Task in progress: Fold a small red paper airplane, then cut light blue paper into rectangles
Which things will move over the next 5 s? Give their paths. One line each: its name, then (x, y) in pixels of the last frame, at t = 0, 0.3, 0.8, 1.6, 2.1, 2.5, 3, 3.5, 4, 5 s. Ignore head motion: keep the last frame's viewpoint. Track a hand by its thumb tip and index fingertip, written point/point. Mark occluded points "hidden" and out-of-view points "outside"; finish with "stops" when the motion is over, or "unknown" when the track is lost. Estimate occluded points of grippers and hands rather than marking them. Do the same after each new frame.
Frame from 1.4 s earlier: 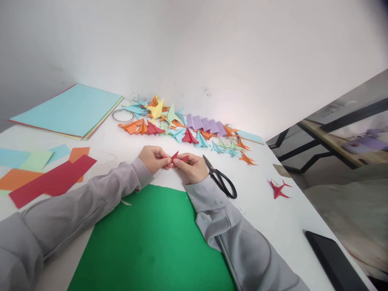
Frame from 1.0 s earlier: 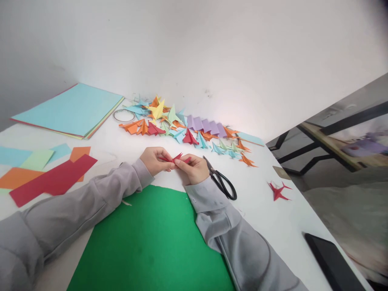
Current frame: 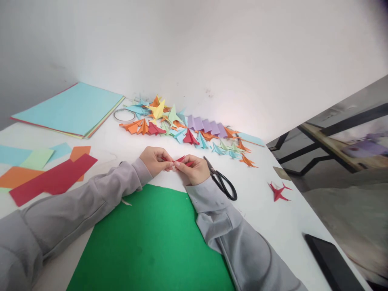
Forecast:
left hand: (176, 165)/(172, 163) (176, 165)/(172, 160) (176, 163)/(170, 161) (176, 162)/(171, 158) (173, 161)/(169, 154) (171, 159)/(168, 157) (171, 159)/(167, 157) (171, 163)/(170, 154) (170, 160)/(168, 160) (176, 167)/(173, 167)

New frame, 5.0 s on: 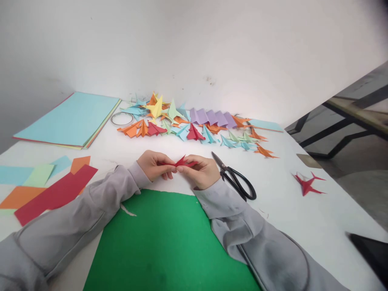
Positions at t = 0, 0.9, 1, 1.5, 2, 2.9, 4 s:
left hand: (180, 170)/(177, 169) (179, 170)/(177, 171) (179, 170)/(177, 170) (178, 167)/(177, 170) (177, 169)/(178, 171) (179, 165)/(176, 169) (176, 160)/(172, 162)
right hand: (176, 167)/(179, 165) (178, 164)/(182, 169) (178, 163)/(183, 170) (179, 162)/(182, 168) (176, 165)/(180, 170) (179, 162)/(183, 169) (179, 160)/(184, 167)

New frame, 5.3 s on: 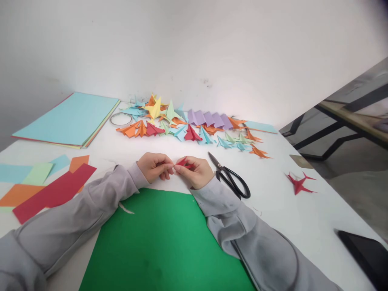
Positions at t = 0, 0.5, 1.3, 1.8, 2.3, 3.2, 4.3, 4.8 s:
small red paper airplane: (181, 164) (180, 164) (185, 163) (185, 164) (186, 163) (186, 163) (174, 158) (174, 158)
left hand: (178, 166)/(174, 170) (176, 168)/(174, 166) (174, 158)/(174, 162) (175, 161)/(169, 165) (172, 157)/(170, 159) (172, 160)/(170, 161) (179, 161)/(172, 156) (180, 162)/(173, 156)
right hand: (172, 166)/(175, 169) (175, 165)/(176, 167) (175, 164)/(176, 166) (175, 165)/(177, 166) (176, 163)/(178, 164) (176, 164)/(179, 165) (175, 157)/(173, 159) (174, 161)/(176, 159)

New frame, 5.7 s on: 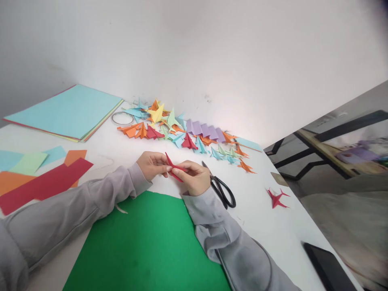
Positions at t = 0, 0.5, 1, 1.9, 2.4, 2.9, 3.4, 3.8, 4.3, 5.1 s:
left hand: (179, 171)/(172, 167) (177, 172)/(171, 166) (178, 175)/(171, 168) (179, 170)/(169, 167) (179, 167)/(168, 169) (180, 165)/(167, 170) (169, 151)/(167, 169) (181, 165)/(166, 171) (174, 149)/(169, 169) (177, 163)/(166, 165)
right hand: (171, 169)/(174, 168) (172, 169)/(173, 167) (170, 170)/(175, 170) (168, 172)/(175, 173) (167, 173)/(174, 174) (167, 174)/(174, 175) (166, 175)/(173, 176) (166, 175)/(173, 177) (166, 174)/(174, 175) (166, 171)/(165, 175)

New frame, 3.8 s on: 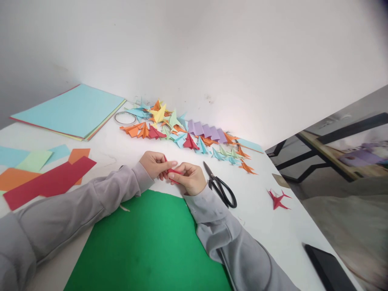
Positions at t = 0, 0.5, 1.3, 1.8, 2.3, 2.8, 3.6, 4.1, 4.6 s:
small red paper airplane: (171, 169) (171, 169) (170, 164) (171, 167) (171, 162) (169, 162) (168, 165) (169, 170) (169, 168)
left hand: (183, 165)/(168, 170) (176, 149)/(171, 168) (179, 163)/(168, 164) (179, 163)/(168, 165) (176, 155)/(168, 158) (179, 168)/(171, 162) (183, 173)/(173, 169) (180, 178)/(170, 174) (181, 181)/(173, 171)
right hand: (168, 175)/(175, 176) (168, 174)/(176, 175) (169, 170)/(167, 174) (171, 166)/(167, 174) (169, 170)/(171, 167) (171, 172)/(172, 173) (173, 168)/(175, 166) (174, 169)/(178, 176) (173, 169)/(177, 175)

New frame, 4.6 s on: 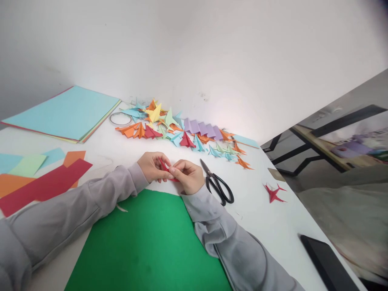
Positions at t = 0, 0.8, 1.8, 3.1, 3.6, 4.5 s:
small red paper airplane: (166, 167) (172, 168) (168, 173) (167, 177) (170, 176) (170, 162)
left hand: (178, 179)/(170, 169) (176, 162)/(170, 163) (176, 174)/(174, 171) (176, 173)/(172, 174) (179, 176)/(174, 175) (176, 164)/(169, 160)
right hand: (169, 168)/(174, 174) (175, 162)/(175, 168) (175, 162)/(176, 166) (174, 164)/(176, 173) (179, 159)/(177, 170) (182, 158)/(177, 155)

